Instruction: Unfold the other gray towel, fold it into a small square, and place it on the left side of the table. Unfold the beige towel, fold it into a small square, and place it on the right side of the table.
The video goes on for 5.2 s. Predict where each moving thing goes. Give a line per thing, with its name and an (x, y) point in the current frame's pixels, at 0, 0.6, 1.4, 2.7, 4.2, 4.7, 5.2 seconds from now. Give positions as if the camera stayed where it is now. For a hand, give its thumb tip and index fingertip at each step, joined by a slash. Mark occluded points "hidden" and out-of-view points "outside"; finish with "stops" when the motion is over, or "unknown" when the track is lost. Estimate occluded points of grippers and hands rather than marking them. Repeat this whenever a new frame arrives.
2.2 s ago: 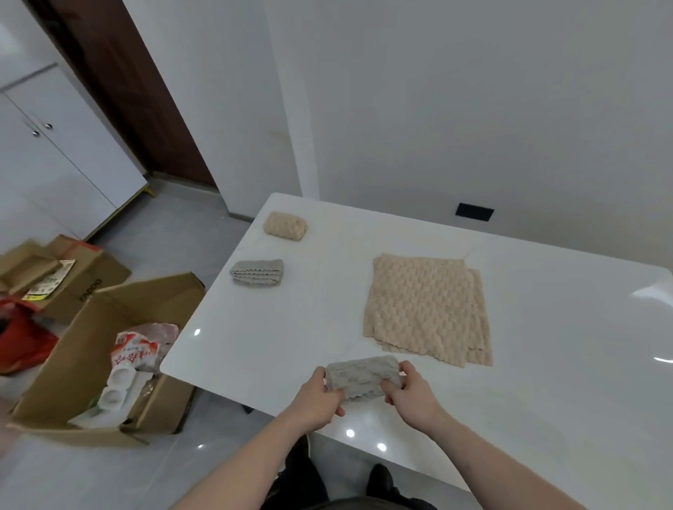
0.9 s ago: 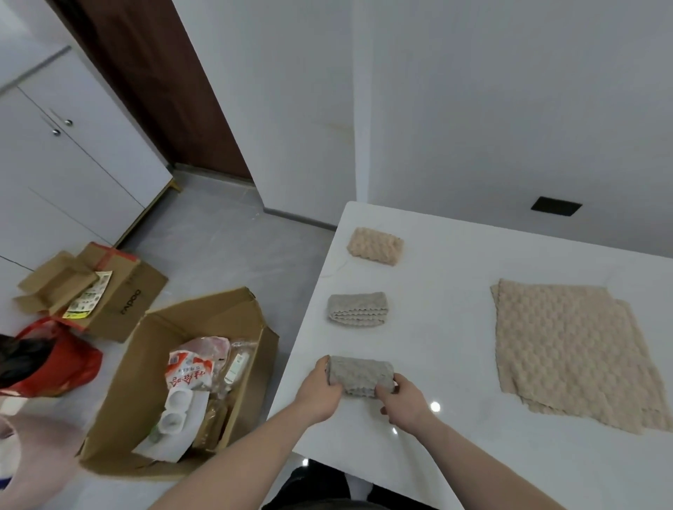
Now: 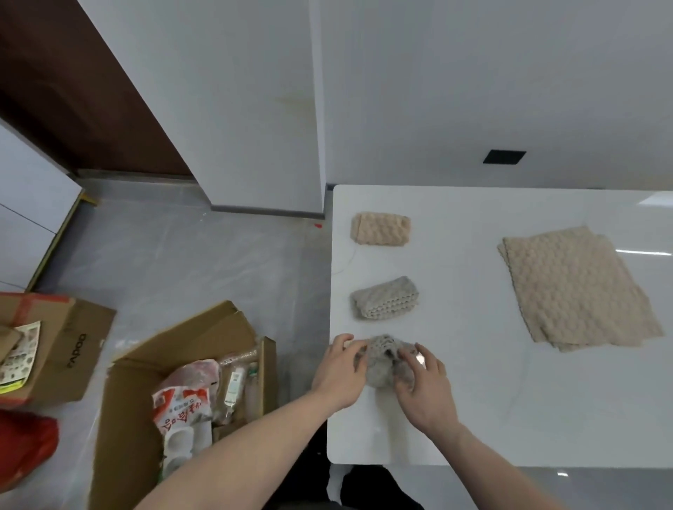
gray textured towel: (385, 360) (385, 368) (380, 365) (382, 362) (370, 363) stops
left hand: (364, 354)/(366, 344) (370, 366)/(358, 350) (358, 397)/(374, 360) (376, 399)/(378, 370) (557, 386)/(539, 359) (643, 377)/(612, 350) (602, 357)/(582, 339)
right hand: (399, 381)/(400, 353) (397, 376)/(406, 356) (409, 409)/(400, 376) (417, 403)/(407, 367) (631, 386)/(617, 351) outside outside

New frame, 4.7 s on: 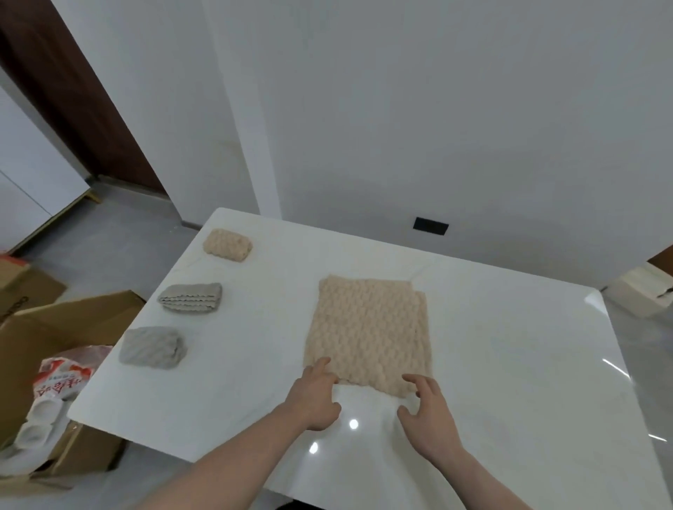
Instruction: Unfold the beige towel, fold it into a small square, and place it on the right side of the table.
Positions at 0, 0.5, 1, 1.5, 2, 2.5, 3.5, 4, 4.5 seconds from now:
beige textured towel: (365, 332) (365, 331) (376, 325) (411, 345) (384, 413) (358, 410) (403, 475) (396, 427) (402, 426)
left hand: (335, 403)/(337, 378) (332, 385)/(335, 370) (350, 351)/(357, 337) (422, 318)/(442, 317) (417, 372)/(426, 367) (322, 392)/(347, 392) (338, 420)/(353, 429) (376, 382)/(376, 373) (367, 380)/(369, 376)
right hand: (403, 411)/(402, 378) (417, 404)/(417, 372) (442, 405)/(435, 374) (439, 382)/(447, 340) (408, 429)/(412, 397) (416, 413)/(393, 422) (435, 457)/(430, 466) (433, 405)/(436, 407) (439, 404)/(442, 405)

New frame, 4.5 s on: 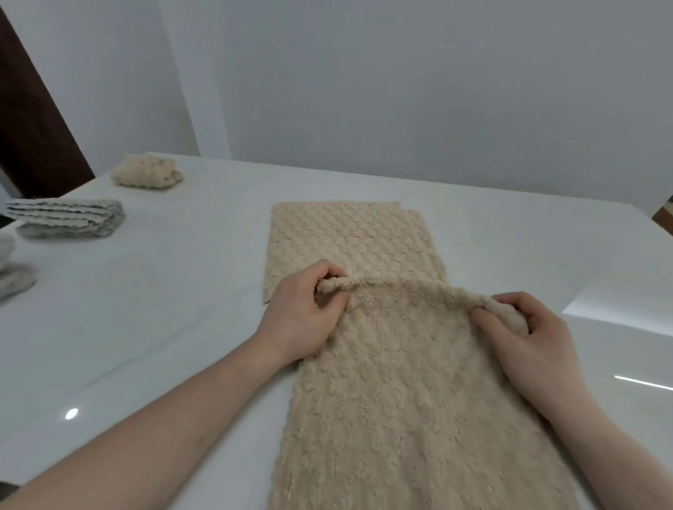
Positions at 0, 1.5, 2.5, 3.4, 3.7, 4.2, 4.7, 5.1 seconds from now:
beige textured towel: (415, 400) (438, 500) (442, 454) (437, 435) (409, 442) (359, 462) (340, 444) (339, 437)
left hand: (347, 290)/(349, 282) (297, 489)/(313, 483) (440, 482)/(431, 394) (329, 390)/(332, 362) (327, 390)/(332, 361) (300, 367)/(323, 381) (307, 369)/(309, 374) (303, 356)/(309, 360)
right hand: (479, 309)/(484, 309) outside (486, 440)/(504, 383) (528, 381)/(547, 361) (477, 377)/(487, 340) (335, 412)/(360, 352) (367, 471)/(354, 467) (361, 469)/(342, 459)

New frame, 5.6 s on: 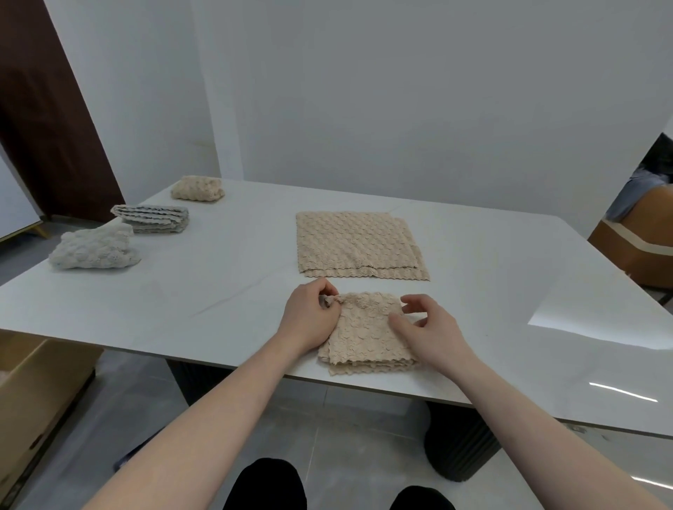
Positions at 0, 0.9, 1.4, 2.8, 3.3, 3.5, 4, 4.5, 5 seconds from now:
beige textured towel: (368, 332) (372, 333) (375, 327) (368, 313) (370, 315) (371, 314) (372, 308) (372, 315) (391, 294)
left hand: (335, 302)/(338, 301) (344, 315)/(352, 289) (345, 298)/(347, 302) (333, 304)/(342, 307) (361, 309)/(342, 303) (363, 313)/(346, 292) (358, 300)/(347, 301) (347, 316)/(348, 302) (368, 294)/(364, 290)
right hand: (393, 312)/(400, 299) (391, 311)/(390, 303) (396, 307)/(398, 296) (396, 312)/(403, 330) (387, 319)/(398, 295) (391, 321)/(397, 309) (397, 309)/(404, 305) (394, 323)/(403, 305) (420, 298)/(420, 294)

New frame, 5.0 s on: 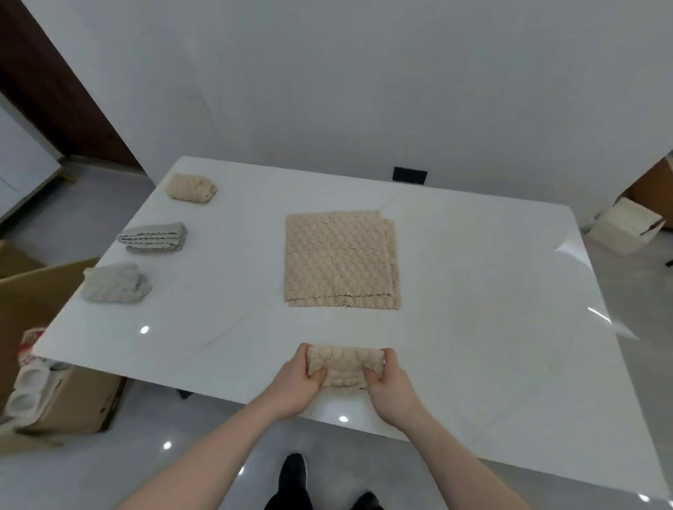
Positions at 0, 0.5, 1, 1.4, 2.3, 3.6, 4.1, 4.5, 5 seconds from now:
beige textured towel: (345, 365) (353, 361) (407, 322) (512, 330) (562, 273) (566, 217) (570, 212) (565, 223) (578, 212)
left hand: (324, 368)/(324, 359) (333, 362)/(330, 358) (373, 326)/(371, 332) (462, 340)/(457, 345) (528, 285)/(506, 278) (540, 232)/(504, 226) (525, 224)/(534, 220) (554, 258)/(548, 247) (552, 225)/(547, 233)
right hand: (368, 370)/(371, 364) (383, 366)/(385, 356) (434, 334)/(426, 329) (520, 330)/(515, 331) (565, 279)/(561, 277) (566, 232)/(557, 217) (558, 216)/(552, 209) (574, 250)/(559, 237) (565, 221)/(562, 226)

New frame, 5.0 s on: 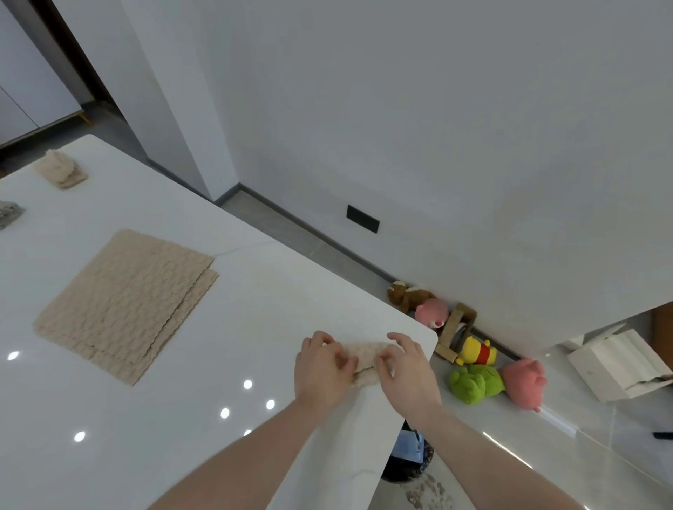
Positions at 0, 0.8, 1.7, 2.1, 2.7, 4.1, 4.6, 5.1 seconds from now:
beige textured towel: (364, 361) (390, 322) (388, 341) stops
beige textured towel: (124, 298) (124, 298) (124, 298) (124, 298) (124, 298) (7, 460) outside outside
left hand: (353, 359)/(344, 366) (350, 338)/(370, 330) (372, 362)/(386, 337) (352, 370)/(366, 347) (131, 429)/(136, 396) outside outside outside
right hand: (379, 360)/(380, 362) (419, 337)/(405, 323) (404, 360)/(395, 326) (405, 367)/(409, 326) (273, 440)/(289, 385) outside outside outside

